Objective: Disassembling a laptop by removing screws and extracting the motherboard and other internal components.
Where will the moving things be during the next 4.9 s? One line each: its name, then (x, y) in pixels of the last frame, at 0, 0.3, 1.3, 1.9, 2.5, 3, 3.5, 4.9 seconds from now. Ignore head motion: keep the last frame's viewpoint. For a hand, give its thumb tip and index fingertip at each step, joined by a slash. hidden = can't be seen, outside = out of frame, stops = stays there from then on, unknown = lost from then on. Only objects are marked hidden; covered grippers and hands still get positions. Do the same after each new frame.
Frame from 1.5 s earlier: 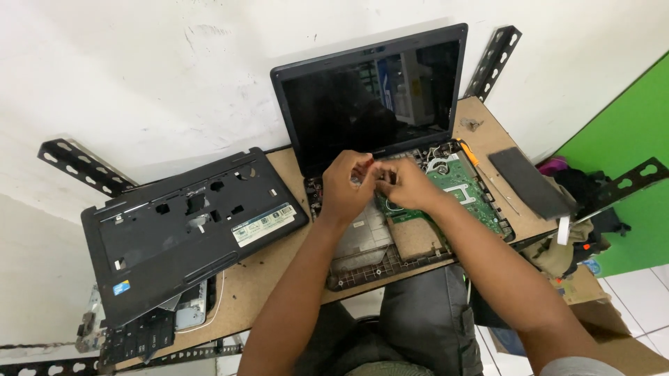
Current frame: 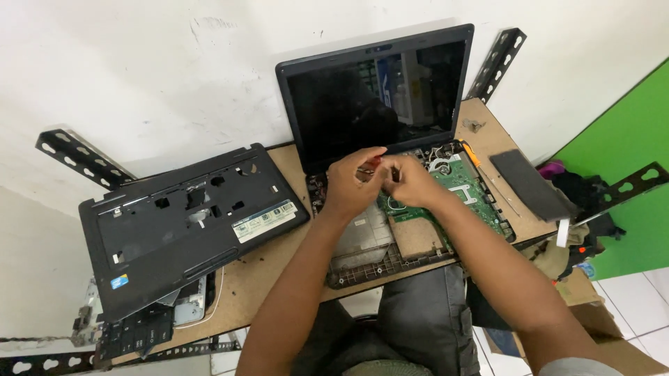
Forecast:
left hand: (386, 161)/(385, 146) (380, 154)/(376, 149) (383, 166)/(375, 167) (385, 173)/(380, 180) (381, 174)/(375, 177) (384, 174)/(377, 181) (390, 173)/(380, 176) (387, 174)/(373, 183)
right hand: (381, 181)/(380, 181) (376, 180)/(377, 170) (371, 164)/(370, 164) (377, 162)/(381, 159) (378, 159)/(374, 155) (378, 162)/(394, 160) (384, 161)/(379, 159) (381, 165)/(395, 163)

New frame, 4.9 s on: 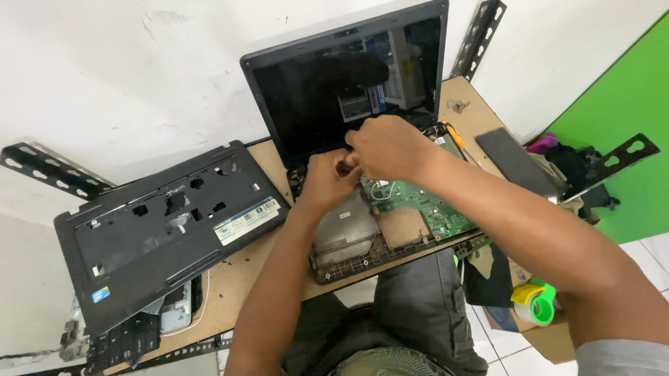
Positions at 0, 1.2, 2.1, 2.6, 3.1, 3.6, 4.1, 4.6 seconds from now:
left hand: (363, 165)/(350, 175) (363, 162)/(353, 174) (358, 171)/(357, 167) (356, 175)/(357, 165) (358, 171)/(351, 176) (357, 179)/(353, 172) (361, 166)/(354, 171) (361, 168)/(355, 169)
right hand: (355, 156)/(370, 152) (353, 156)/(363, 151) (370, 162)/(371, 161) (355, 163)/(374, 164) (354, 168)/(367, 164) (347, 172)/(363, 170) (358, 168)/(359, 153) (374, 171)/(374, 166)

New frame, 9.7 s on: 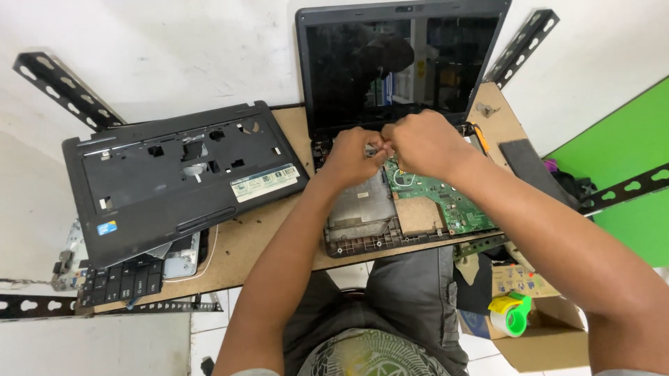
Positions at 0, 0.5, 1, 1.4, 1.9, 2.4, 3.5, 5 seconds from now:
small red-handled screwdriver: hidden hidden hidden hidden hidden (409, 129) (505, 141) (451, 177)
left hand: (388, 153)/(387, 151) (388, 151)/(385, 148) (386, 151)/(384, 151) (387, 153)/(387, 151) (378, 149)/(385, 142) (365, 139)/(376, 141) (287, 190)/(299, 189) (344, 252)/(336, 242)
right hand: (402, 148)/(404, 149) (395, 144)/(411, 152) (393, 154)/(401, 144) (401, 151)/(411, 150) (394, 147)/(412, 151) (401, 143)/(412, 146) (494, 140)/(482, 154) (428, 202)/(453, 189)

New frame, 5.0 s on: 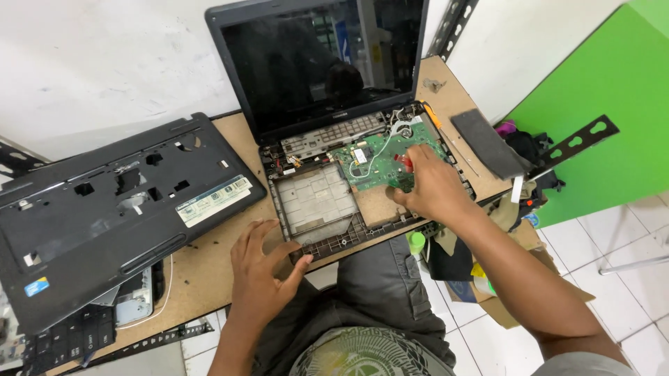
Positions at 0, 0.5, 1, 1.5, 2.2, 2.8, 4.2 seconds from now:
small red-handled screwdriver: (405, 162) (451, 125) (427, 169) (432, 167) (432, 171) (429, 189) (278, 228)
black laptop palmrest cover: (117, 214) (117, 214) (117, 214) (117, 214) (117, 214) (129, 208) (114, 196)
left hand: (309, 259)/(300, 251) (307, 259)/(298, 250) (307, 259)/(299, 248) (307, 259)/(297, 249) (288, 256)/(283, 244) (154, 257)/(149, 246) (125, 232)/(109, 235)
right hand: (387, 191)/(409, 174) (424, 140)/(444, 143) (394, 204)/(430, 183) (398, 200)/(433, 183) (403, 192)/(432, 183) (412, 181)/(406, 199) (269, 234)/(258, 227)

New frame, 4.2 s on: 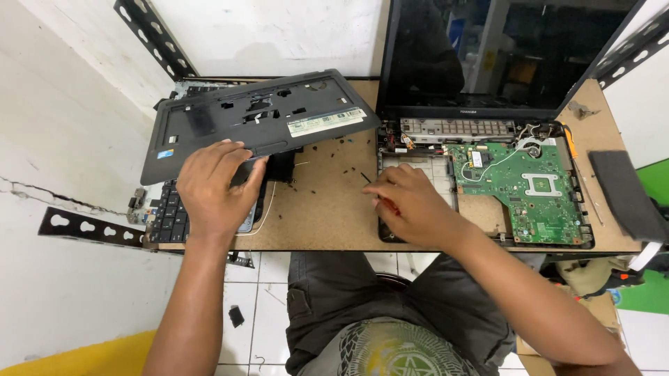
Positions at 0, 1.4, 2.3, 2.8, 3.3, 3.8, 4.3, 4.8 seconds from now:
small red-handled screwdriver: (385, 201) hidden hidden (355, 148) (346, 154) (350, 150) (359, 163) (370, 199)
black laptop palmrest cover: (259, 121) (244, 118) (241, 117) (242, 118) (243, 116) (242, 117) (252, 124) (253, 140)
left hand: (262, 155)/(252, 153) (255, 149)/(242, 146) (255, 151)/(242, 148) (254, 150)/(242, 148) (254, 150)/(242, 146) (254, 151)/(241, 149) (263, 162)/(251, 161) (255, 175)/(242, 180)
right hand: (375, 203)/(366, 192) (367, 158)/(364, 152) (364, 146)/(363, 136) (357, 148)/(360, 147) (340, 155)/(334, 153) (347, 149)/(346, 148) (355, 171)/(355, 166) (362, 192)/(355, 190)

